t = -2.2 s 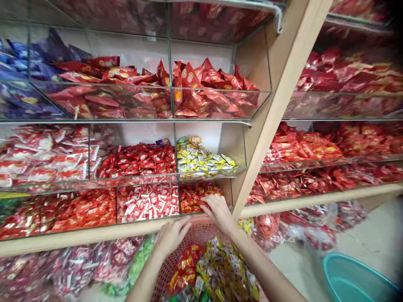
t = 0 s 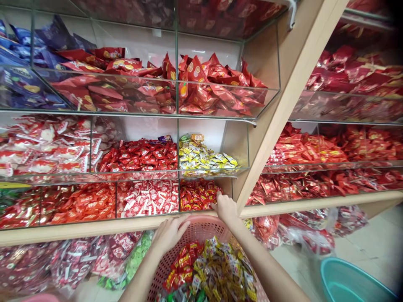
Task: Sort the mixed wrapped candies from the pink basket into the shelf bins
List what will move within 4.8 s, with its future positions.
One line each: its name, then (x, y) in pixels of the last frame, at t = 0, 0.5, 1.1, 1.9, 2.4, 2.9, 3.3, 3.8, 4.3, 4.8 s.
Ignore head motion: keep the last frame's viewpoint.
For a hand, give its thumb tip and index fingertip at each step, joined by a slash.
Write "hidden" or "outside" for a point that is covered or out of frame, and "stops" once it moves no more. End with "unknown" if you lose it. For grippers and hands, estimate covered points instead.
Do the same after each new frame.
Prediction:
pink plastic basket: (208, 267) (209, 265) (206, 271) (213, 273) (213, 274) (214, 275) (215, 275) (213, 271) (209, 268) (207, 257)
red and yellow wrapped candy: hidden (217, 201) (199, 225) hidden hidden hidden hidden hidden hidden hidden
right hand: (213, 204)/(216, 197) (216, 200)/(220, 205) (204, 226)/(200, 227) (205, 243)/(202, 243) (205, 247)/(202, 249) (204, 246)/(202, 248) (201, 253)/(200, 249) (201, 233)/(201, 236) (224, 197)/(219, 198) (201, 180)/(204, 178)

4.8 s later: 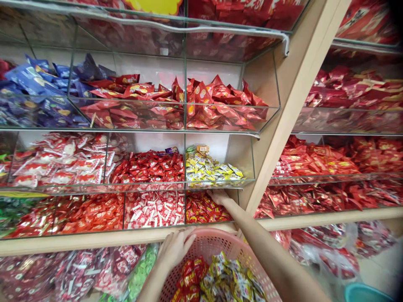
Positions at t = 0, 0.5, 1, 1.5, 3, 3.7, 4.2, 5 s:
pink plastic basket: (215, 275) (214, 265) (219, 267) (217, 268) (221, 284) (223, 290) (223, 287) (221, 281)
red and yellow wrapped candy: hidden hidden hidden hidden hidden (199, 261) (176, 291) hidden
right hand: (207, 190)/(210, 188) (203, 194)/(207, 193) (207, 202)/(208, 201) (206, 213)/(206, 207) (216, 219)/(213, 214) (199, 259)/(198, 257) (176, 288)/(181, 283) (220, 214)/(215, 211)

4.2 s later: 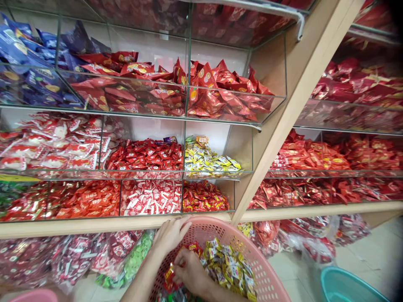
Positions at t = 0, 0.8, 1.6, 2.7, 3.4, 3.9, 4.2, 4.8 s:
red and yellow wrapped candy: hidden (212, 201) (210, 213) (174, 275) hidden hidden hidden hidden
red and yellow wrapped candy: hidden hidden hidden hidden hidden hidden (209, 203) (206, 219)
right hand: (170, 269)/(176, 265) (216, 203)/(211, 201) (219, 211)/(219, 212) (183, 282)/(170, 273) (192, 244)/(183, 237) (208, 205)/(209, 203) (206, 205)/(208, 203) (206, 217)/(207, 216)

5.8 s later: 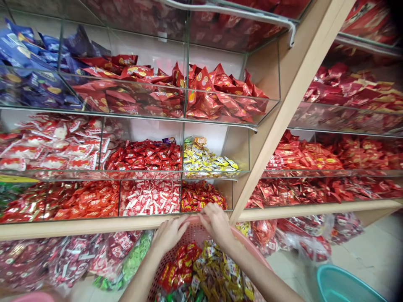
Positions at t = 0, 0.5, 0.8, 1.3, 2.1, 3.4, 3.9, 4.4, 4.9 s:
right hand: (200, 213)/(202, 217) (198, 205)/(205, 205) (200, 204)/(206, 205) (199, 220)/(202, 215) (174, 269)/(171, 251) (203, 202)/(207, 202) (203, 204)/(207, 205) (201, 205)/(203, 203) (193, 260)/(192, 249)

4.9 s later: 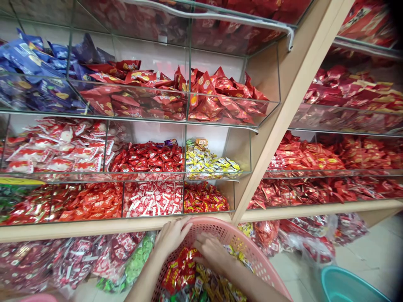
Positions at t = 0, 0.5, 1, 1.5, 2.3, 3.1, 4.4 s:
red and yellow wrapped candy: hidden hidden hidden hidden (206, 208) (204, 237) (192, 251)
right hand: (196, 261)/(195, 250) (183, 258)/(178, 240) (203, 210)/(204, 214) (204, 206)/(207, 205) (205, 202)/(206, 205) (199, 243)/(202, 240) (191, 255)/(193, 247)

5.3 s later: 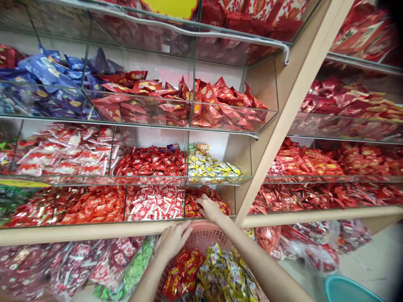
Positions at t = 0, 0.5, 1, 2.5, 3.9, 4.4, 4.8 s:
pink plastic basket: (213, 270) (213, 270) (217, 276) (217, 277) (218, 282) stops
red and yellow wrapped candy: hidden (199, 207) (196, 223) hidden hidden hidden hidden
left hand: (191, 229)/(191, 221) (191, 229)/(191, 222) (190, 228)/(191, 223) (191, 228)/(193, 223) (189, 225)/(190, 228) stops
right hand: (202, 210)/(194, 204) (199, 211)/(195, 205) (196, 228)/(193, 219) (198, 223)/(195, 221) (199, 270)/(191, 258) (186, 290)/(179, 279) (188, 279)/(181, 266)

